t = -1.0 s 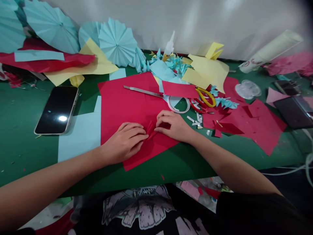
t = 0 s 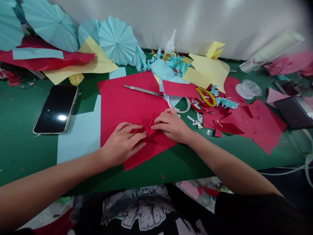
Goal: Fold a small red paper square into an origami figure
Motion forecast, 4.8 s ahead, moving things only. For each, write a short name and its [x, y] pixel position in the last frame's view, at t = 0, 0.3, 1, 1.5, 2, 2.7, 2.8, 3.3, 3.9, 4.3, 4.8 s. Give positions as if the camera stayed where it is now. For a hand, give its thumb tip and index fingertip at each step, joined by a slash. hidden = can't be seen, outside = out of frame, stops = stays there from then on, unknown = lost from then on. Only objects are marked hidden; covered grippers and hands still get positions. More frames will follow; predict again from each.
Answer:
left hand: [145, 141]/[147, 136] [144, 138]/[142, 139] [143, 145]/[145, 143] [144, 147]/[145, 147] [143, 145]/[145, 146] [143, 147]/[148, 142] [144, 147]/[149, 142] [144, 151]/[148, 143] [145, 150]/[148, 143] [145, 144]/[147, 143] [144, 137]/[142, 138]
right hand: [157, 125]/[152, 129] [151, 130]/[147, 133] [153, 132]/[147, 134] [164, 124]/[158, 126] [152, 128]/[154, 129] [148, 125]/[153, 126] [149, 126]/[154, 126] [149, 124]/[154, 125] [146, 125]/[154, 122] [151, 136]/[147, 126] [150, 135]/[147, 123]

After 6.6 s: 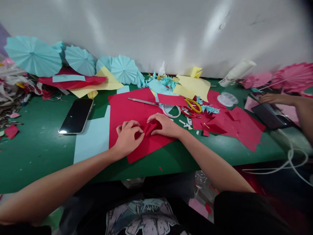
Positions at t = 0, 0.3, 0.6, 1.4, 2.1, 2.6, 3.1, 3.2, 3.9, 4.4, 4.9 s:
small red origami paper: [149, 128] [147, 121] [145, 114] [140, 116] [139, 130] [133, 130] [140, 118] [140, 118] [138, 116] [140, 120] [140, 120]
left hand: [143, 133]/[142, 134] [140, 129]/[140, 129] [139, 123]/[139, 123] [140, 123]/[137, 126] [139, 124]/[138, 125] [141, 129]/[137, 124] [141, 124]/[135, 129] [142, 123]/[135, 130] [142, 122]/[140, 126] [142, 123]/[136, 127] [141, 123]/[135, 128]
right hand: [150, 134]/[147, 122] [147, 128]/[150, 111] [143, 121]/[153, 115] [143, 123]/[146, 118] [143, 124]/[145, 128] [142, 130]/[143, 135] [142, 127]/[142, 129] [142, 127]/[142, 128] [143, 123]/[142, 123] [144, 120]/[147, 122] [143, 122]/[141, 112]

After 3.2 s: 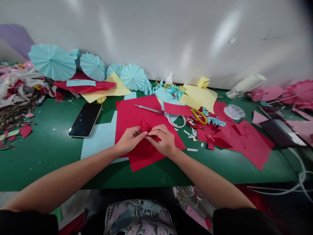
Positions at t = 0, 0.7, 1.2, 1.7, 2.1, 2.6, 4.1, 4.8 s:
left hand: [148, 133]/[140, 138] [148, 131]/[146, 135] [148, 132]/[141, 135] [146, 131]/[140, 136] [146, 133]/[149, 130] [145, 133]/[149, 125] [150, 133]/[151, 133] [151, 134]/[153, 133]
right hand: [147, 136]/[148, 137] [148, 132]/[148, 132] [150, 129]/[152, 131] [149, 131]/[147, 120] [146, 134]/[149, 127] [149, 130]/[148, 129] [147, 130]/[155, 131] [152, 129]/[156, 131]

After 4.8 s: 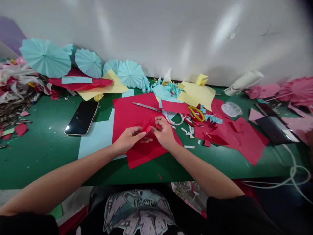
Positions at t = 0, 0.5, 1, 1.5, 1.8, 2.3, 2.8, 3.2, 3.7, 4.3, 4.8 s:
left hand: [148, 132]/[150, 130] [147, 133]/[147, 133] [147, 131]/[145, 137] [146, 129]/[148, 136] [149, 133]/[150, 140] [146, 130]/[149, 138] [148, 137]/[146, 145] [149, 139]/[146, 143] [148, 134]/[149, 143] [150, 138]/[151, 141] [149, 137]/[147, 142]
right hand: [149, 126]/[154, 129] [147, 127]/[148, 130] [151, 124]/[154, 134] [148, 131]/[148, 133] [148, 130]/[151, 133] [144, 135]/[147, 133] [145, 132]/[148, 132] [147, 130]/[149, 133] [146, 132]/[146, 132] [146, 131]/[148, 130] [151, 125]/[151, 132]

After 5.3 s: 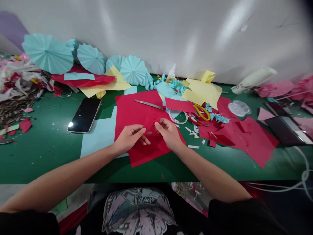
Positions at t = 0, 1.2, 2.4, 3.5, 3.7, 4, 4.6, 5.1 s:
small red origami paper: [152, 124] [152, 129] [142, 122] [141, 120] [142, 121] [142, 120] [161, 94] [149, 86]
red and yellow handled scissors: [199, 114] [199, 114] [199, 114] [194, 112] [201, 110] [197, 111] [208, 102] [173, 110]
red paper strip: [179, 105] [179, 105] [199, 86] [185, 100] [183, 95] [215, 81] hidden hidden
left hand: [148, 128]/[149, 132] [145, 133]/[143, 133] [139, 125]/[136, 132] [140, 123]/[134, 128] [141, 123]/[133, 127] [142, 121]/[134, 125] [157, 97]/[151, 103] [148, 91]/[142, 95]
right hand: [155, 122]/[156, 127] [151, 128]/[154, 131] [185, 104]/[195, 91] [192, 117]/[195, 117] [196, 113]/[198, 116] [187, 108]/[191, 104] [222, 99]/[184, 105] [187, 117]/[162, 120]

